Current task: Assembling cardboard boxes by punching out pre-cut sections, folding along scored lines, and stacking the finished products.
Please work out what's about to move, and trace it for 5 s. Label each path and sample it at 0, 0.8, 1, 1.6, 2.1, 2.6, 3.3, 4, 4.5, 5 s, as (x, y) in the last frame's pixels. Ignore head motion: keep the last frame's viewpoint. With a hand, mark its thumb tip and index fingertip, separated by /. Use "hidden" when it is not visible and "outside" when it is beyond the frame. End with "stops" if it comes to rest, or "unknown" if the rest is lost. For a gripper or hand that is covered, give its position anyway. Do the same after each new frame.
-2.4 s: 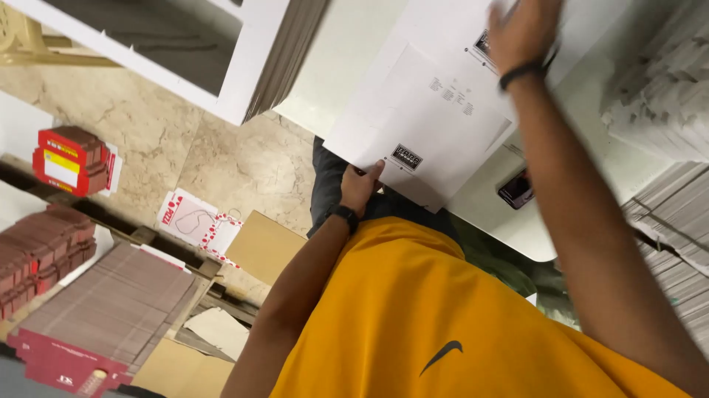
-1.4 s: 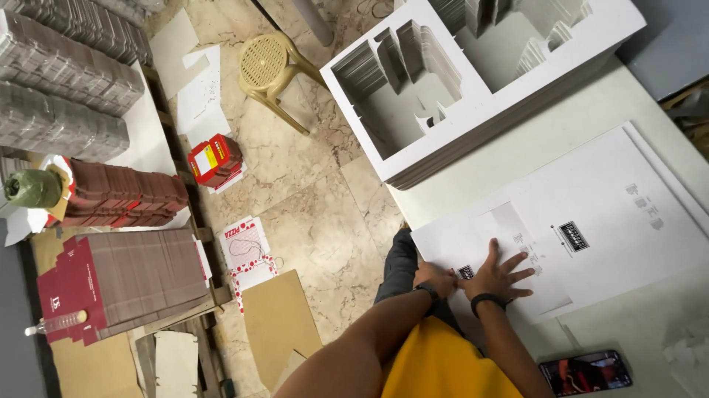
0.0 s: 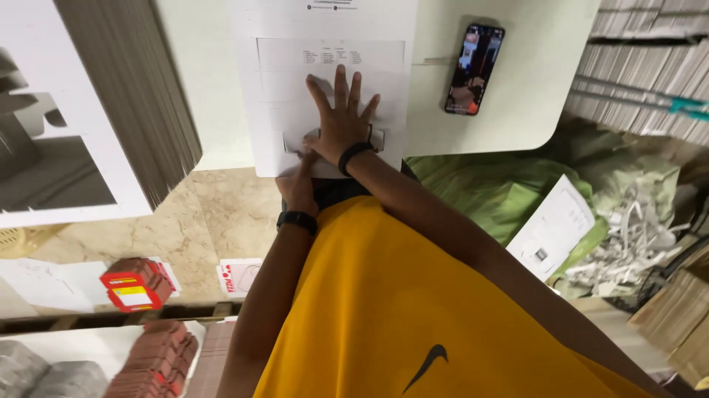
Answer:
stack of white die-cut cardboard sheets: (327, 55) (326, 46) (327, 47) (324, 53) (320, 52) (316, 49) (319, 40) (319, 34) (323, 33) (323, 46)
left hand: (312, 147)/(308, 153) (268, 130)/(267, 139) (271, 132)/(269, 143) (270, 140)/(268, 144) (276, 137)/(274, 139) (270, 119)/(249, 110) (276, 70)/(251, 59) (268, 66)/(256, 68) (270, 79)/(249, 74) (282, 116)/(250, 112)
right hand: (309, 140)/(312, 78) (290, 145)/(314, 68) (288, 144)/(314, 69) (281, 138)/(312, 71) (279, 141)/(311, 70) (280, 145)/(310, 77) (282, 87)/(286, 109) (265, 74)/(279, 96) (268, 72)/(281, 92) (263, 75)/(275, 93)

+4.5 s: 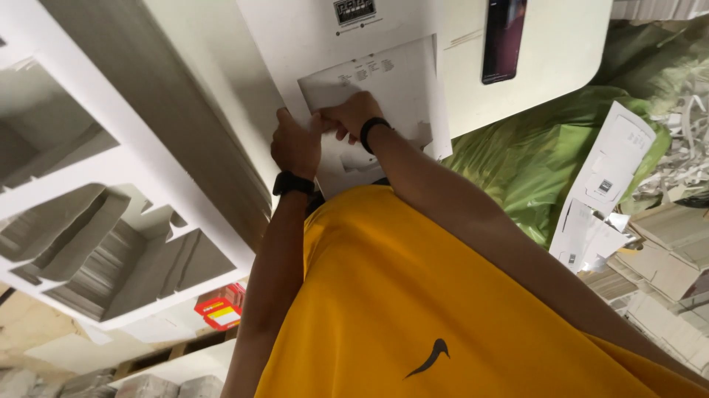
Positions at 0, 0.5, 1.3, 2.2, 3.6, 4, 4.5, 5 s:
stack of white die-cut cardboard sheets: (354, 57) (354, 67) (365, 87) (365, 92) (377, 101) (376, 96) (368, 93) (370, 92)
left hand: (318, 118)/(296, 119) (335, 147)/(303, 150) (362, 175)/(331, 179) (339, 182)/(316, 172) (346, 163)/(340, 168) (333, 154)/(318, 157) (328, 163)/(313, 160) (332, 165)/(321, 165)
right hand: (317, 114)/(332, 127) (316, 120)/(329, 131) (359, 162)/(372, 172) (354, 178)/(374, 183) (357, 157)/(361, 168) (357, 163)/(363, 170) (352, 168)/(366, 172) (363, 170)/(367, 172)

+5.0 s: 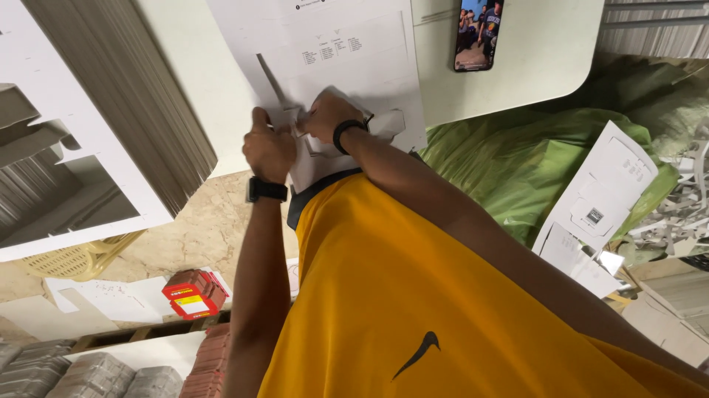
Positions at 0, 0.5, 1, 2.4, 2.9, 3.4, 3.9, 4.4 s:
left hand: (285, 127)/(272, 124) (291, 111)/(283, 110) (298, 124)/(290, 127) (292, 119)/(266, 109) (283, 124)/(272, 115) (285, 129)/(272, 121) (292, 128)/(277, 121) (295, 101)/(281, 107)
right hand: (305, 127)/(311, 132) (310, 115)/(317, 130) (307, 115)/(315, 123) (296, 97)/(301, 117) (293, 127)/(316, 141) (289, 120)/(314, 137) (309, 120)/(321, 129) (305, 118)/(315, 132)

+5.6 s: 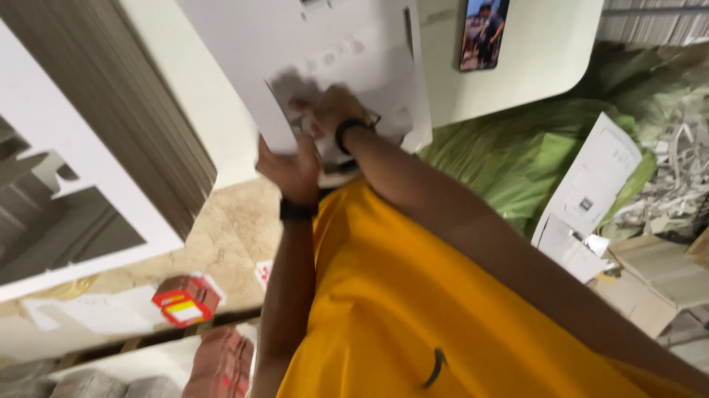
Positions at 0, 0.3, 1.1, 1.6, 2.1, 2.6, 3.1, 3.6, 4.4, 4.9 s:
stack of white die-cut cardboard sheets: (316, 53) (318, 49) (316, 58) (317, 50) (314, 49) (316, 51) (314, 56) (313, 64) stops
left hand: (302, 123)/(281, 118) (284, 115)/(268, 117) (276, 124)/(250, 128) (394, 73)/(313, 24) (386, 77)/(313, 23) (386, 83)/(313, 24) (388, 81)/(313, 25) (394, 125)/(342, 60) stops
right hand: (290, 102)/(311, 121) (285, 105)/(303, 127) (398, 122)/(413, 120) (399, 107)/(403, 117) (394, 106)/(406, 107) (395, 84)/(403, 80) (400, 105)/(405, 108) (397, 116)/(402, 112) (398, 116)/(408, 117) (400, 117)/(408, 115)

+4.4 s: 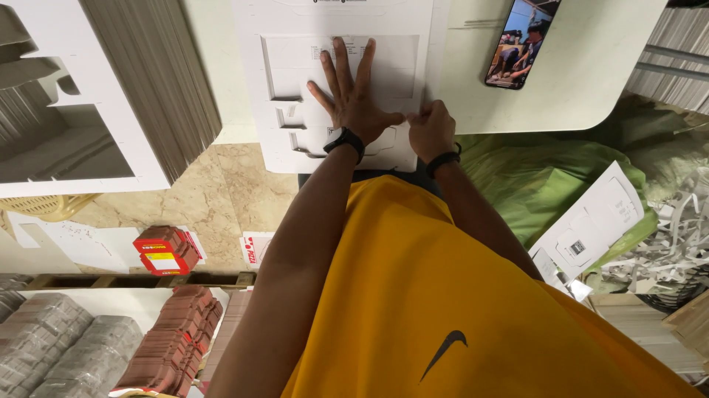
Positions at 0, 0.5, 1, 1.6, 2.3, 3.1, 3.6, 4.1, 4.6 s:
stack of white die-cut cardboard sheets: (341, 46) (340, 46) (339, 41) (334, 37) (332, 39) (338, 37) (333, 35) (328, 34) (327, 35)
bunch of white box blanks: hidden hidden hidden hidden hidden hidden hidden (335, 90) (343, 77)
left hand: (404, 123)/(369, 44) (408, 123)/(369, 42) (398, 123)/(369, 42) (382, 117)/(372, 41) (392, 117)/(370, 42) (386, 129)/(370, 42) (384, 125)/(369, 45) (348, 199)/(354, 145) (335, 178)/(337, 146)
right hand: (412, 115)/(421, 118) (414, 116)/(422, 116) (397, 98)/(417, 118) (385, 107)/(418, 125) (401, 93)/(395, 109) (410, 92)/(407, 110) (396, 156)/(392, 160) (406, 147)/(409, 146) (382, 151)/(377, 151)

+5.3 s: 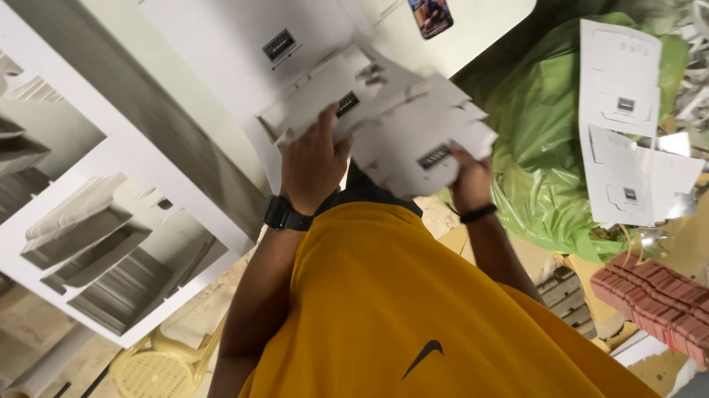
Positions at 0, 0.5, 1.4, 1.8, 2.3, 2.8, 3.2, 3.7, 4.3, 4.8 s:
stack of white die-cut cardboard sheets: (294, 77) (291, 68) (303, 63) (309, 35) outside outside outside outside outside (314, 53)
bunch of white box blanks: (421, 138) (599, 111) outside outside hidden hidden hidden hidden hidden hidden
left hand: (351, 138)/(336, 104) (363, 172)/(353, 170) (365, 171)/(361, 152) (371, 123)/(359, 111) outside outside unknown
right hand: (451, 146)/(462, 130) (628, 155)/(635, 138) unknown

